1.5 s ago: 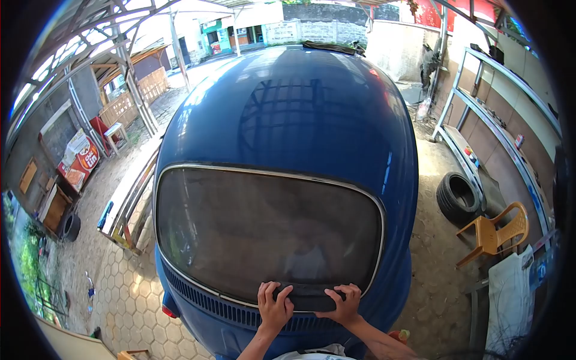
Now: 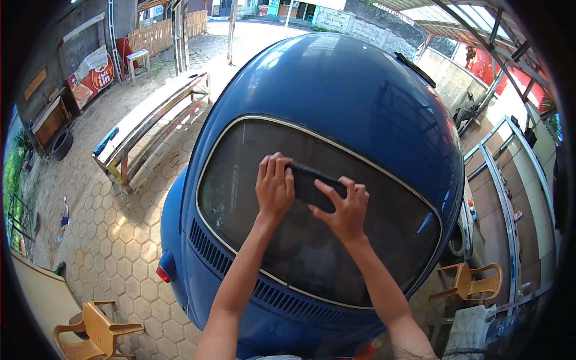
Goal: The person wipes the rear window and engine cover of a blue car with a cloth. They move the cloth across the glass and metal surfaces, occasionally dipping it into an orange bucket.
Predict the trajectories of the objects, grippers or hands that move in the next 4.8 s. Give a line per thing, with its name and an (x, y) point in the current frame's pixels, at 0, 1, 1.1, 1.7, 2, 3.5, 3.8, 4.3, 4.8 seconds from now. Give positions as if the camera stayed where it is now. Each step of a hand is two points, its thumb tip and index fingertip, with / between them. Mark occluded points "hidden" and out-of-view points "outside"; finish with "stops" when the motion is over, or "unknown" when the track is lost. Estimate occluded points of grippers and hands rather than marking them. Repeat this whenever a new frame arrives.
folded black cloth: (316, 187) (218, 206) (213, 221) (273, 131) (222, 171) (294, 269) (356, 293) (400, 295) (415, 284)
left hand: (288, 169)/(288, 160) (199, 201)/(201, 190) (191, 216)/(191, 204) (257, 127)/(252, 111) (212, 175)/(205, 162) (279, 274)/(268, 256) (342, 307)/(340, 290) (373, 309)/(386, 293) (379, 312)/(392, 298)
right hand: (313, 205)/(318, 182) (224, 222)/(218, 203) (216, 235)/(210, 217) (274, 149)/(277, 128) (228, 193)/(223, 173) (305, 290)/(299, 279) (361, 307)/(369, 298) (388, 297)/(408, 293) (414, 278)/(420, 284)

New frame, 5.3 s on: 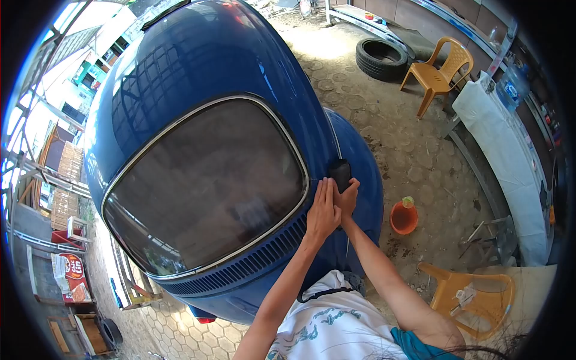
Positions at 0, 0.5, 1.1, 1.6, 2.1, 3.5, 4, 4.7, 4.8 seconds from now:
folded black cloth: (340, 178) (341, 183) (343, 179) (343, 179) (345, 177) (230, 56) (210, 66) (209, 67) (233, 48)
left hand: (334, 207)/(330, 182) (306, 220)/(297, 197) (338, 190)/(328, 165) (307, 208)/(292, 188) (326, 210)/(320, 190) unknown
right hand: (330, 179)/(349, 181) (332, 180)/(350, 182) (331, 182)/(349, 182) (334, 179)/(351, 180) (337, 176)/(350, 178) (203, 64)/(224, 44) (187, 77)/(202, 54) (199, 82)/(213, 56) (224, 57)/(245, 41)

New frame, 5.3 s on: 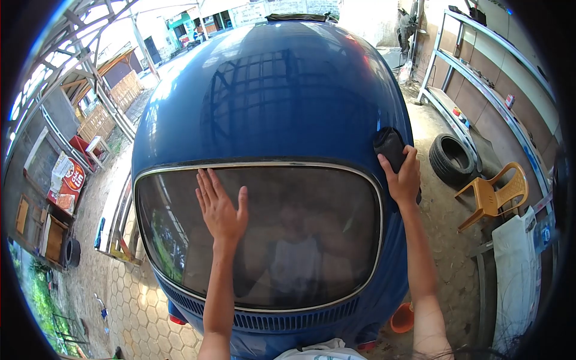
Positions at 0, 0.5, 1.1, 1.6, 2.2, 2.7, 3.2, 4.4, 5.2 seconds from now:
folded black cloth: (392, 153) (362, 128) (345, 109) (372, 105) (376, 121) (328, 136) (299, 142) (145, 158) (152, 246)
left hand: (242, 186)/(210, 166) (360, 218)/(355, 183) (346, 210)/(344, 179) (328, 194)/(328, 170) (307, 180)/(304, 160) (299, 174)/(293, 155) (259, 163)/(251, 149) (152, 226)/(145, 224) (161, 270)/(158, 275)
right hand: (380, 156)/(403, 150) (344, 133)/(372, 118) (330, 119)/(351, 94) (357, 111)/(381, 94) (354, 126)/(384, 112) (302, 147)/(320, 108) (278, 161)/(291, 119) (133, 184)/(127, 164) (159, 273)/(151, 262)

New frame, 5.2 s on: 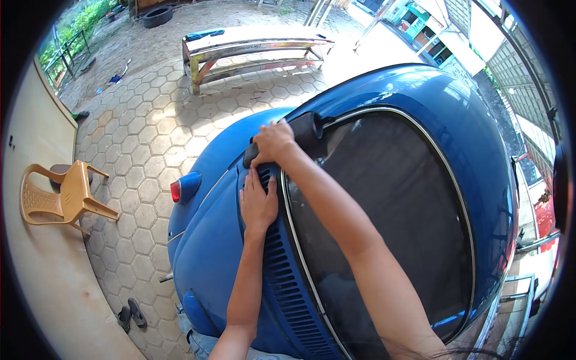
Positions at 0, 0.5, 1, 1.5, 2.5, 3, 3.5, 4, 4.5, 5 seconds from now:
folded black cloth: (288, 139) (256, 185) (285, 265) (331, 343) (323, 342) (290, 337) (284, 317) (292, 313) (260, 317) (217, 284)
left hand: (273, 178)/(251, 168) (243, 228)/(223, 220) (243, 287)/(218, 261) (286, 343)/(301, 335) (294, 323)/(329, 323) (268, 320)/(296, 319) (259, 295)/(290, 295) (267, 291)/(301, 291) (239, 296)/(263, 294) (201, 267)/(220, 263)
right hand: (254, 168)/(258, 144) (227, 216)/(228, 188) (253, 290)/(250, 261) (297, 349)/(300, 341) (308, 349)/(339, 344) (281, 346)/(308, 342) (270, 322)/(302, 320) (275, 323)/(310, 319) (244, 325)/(276, 324) (208, 295)/(222, 291)

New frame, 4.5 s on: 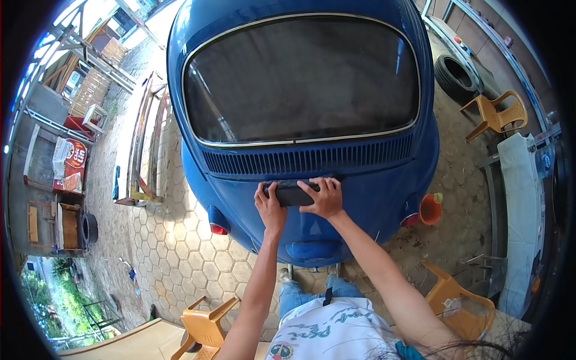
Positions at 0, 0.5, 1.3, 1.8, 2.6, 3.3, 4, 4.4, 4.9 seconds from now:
folded black cloth: (295, 193) (275, 219) (246, 213) (234, 202) (318, 208) (371, 183) (330, 198) (343, 151) (340, 133)
left hand: (279, 203)/(275, 183) (263, 226)/(260, 209) (243, 224)/(235, 207) (227, 213)/(220, 193) (306, 212)/(320, 201) (312, 191)/(315, 179) (285, 176)/(291, 166) (260, 164)/(259, 148) (257, 163)/(257, 148)
right hand: (298, 209)/(299, 183) (283, 230)/(275, 215) (247, 217)/(236, 211) (236, 207)/(224, 199) (312, 215)/(334, 203) (363, 185)/(383, 182) (317, 195)/(345, 192) (328, 140)/(359, 143) (324, 129)/(354, 121)

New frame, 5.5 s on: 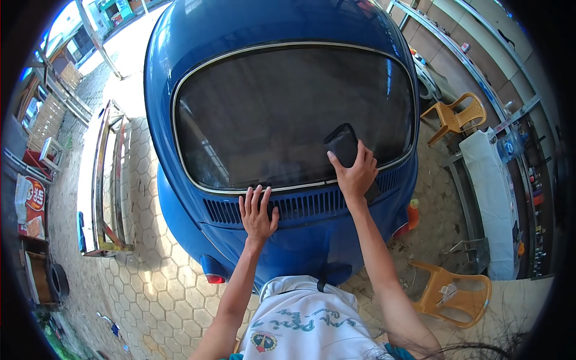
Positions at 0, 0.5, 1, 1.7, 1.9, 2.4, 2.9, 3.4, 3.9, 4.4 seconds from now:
folded black cloth: (347, 155) (334, 104) (291, 93) (208, 88) (206, 118) (222, 158) (344, 165) (319, 167) (350, 165) (384, 151)
left hand: (274, 208)/(268, 189) (253, 131)/(239, 110) (226, 137)/(204, 127) (217, 185)/(198, 170) (210, 186)/(190, 178) (198, 194)/(187, 187) (227, 187)/(218, 173) (251, 188)/(249, 186) (253, 187)/(246, 190) (252, 183)/(245, 186)
right hand: (326, 157)/(352, 141) (307, 107)/(329, 81) (266, 103)/(273, 67) (192, 110)/(182, 83) (200, 146)/(183, 122) (218, 186)/(196, 166) (325, 181)/(337, 152) (293, 174)/(302, 161) (331, 162)/(338, 159) (377, 136)/(381, 138)

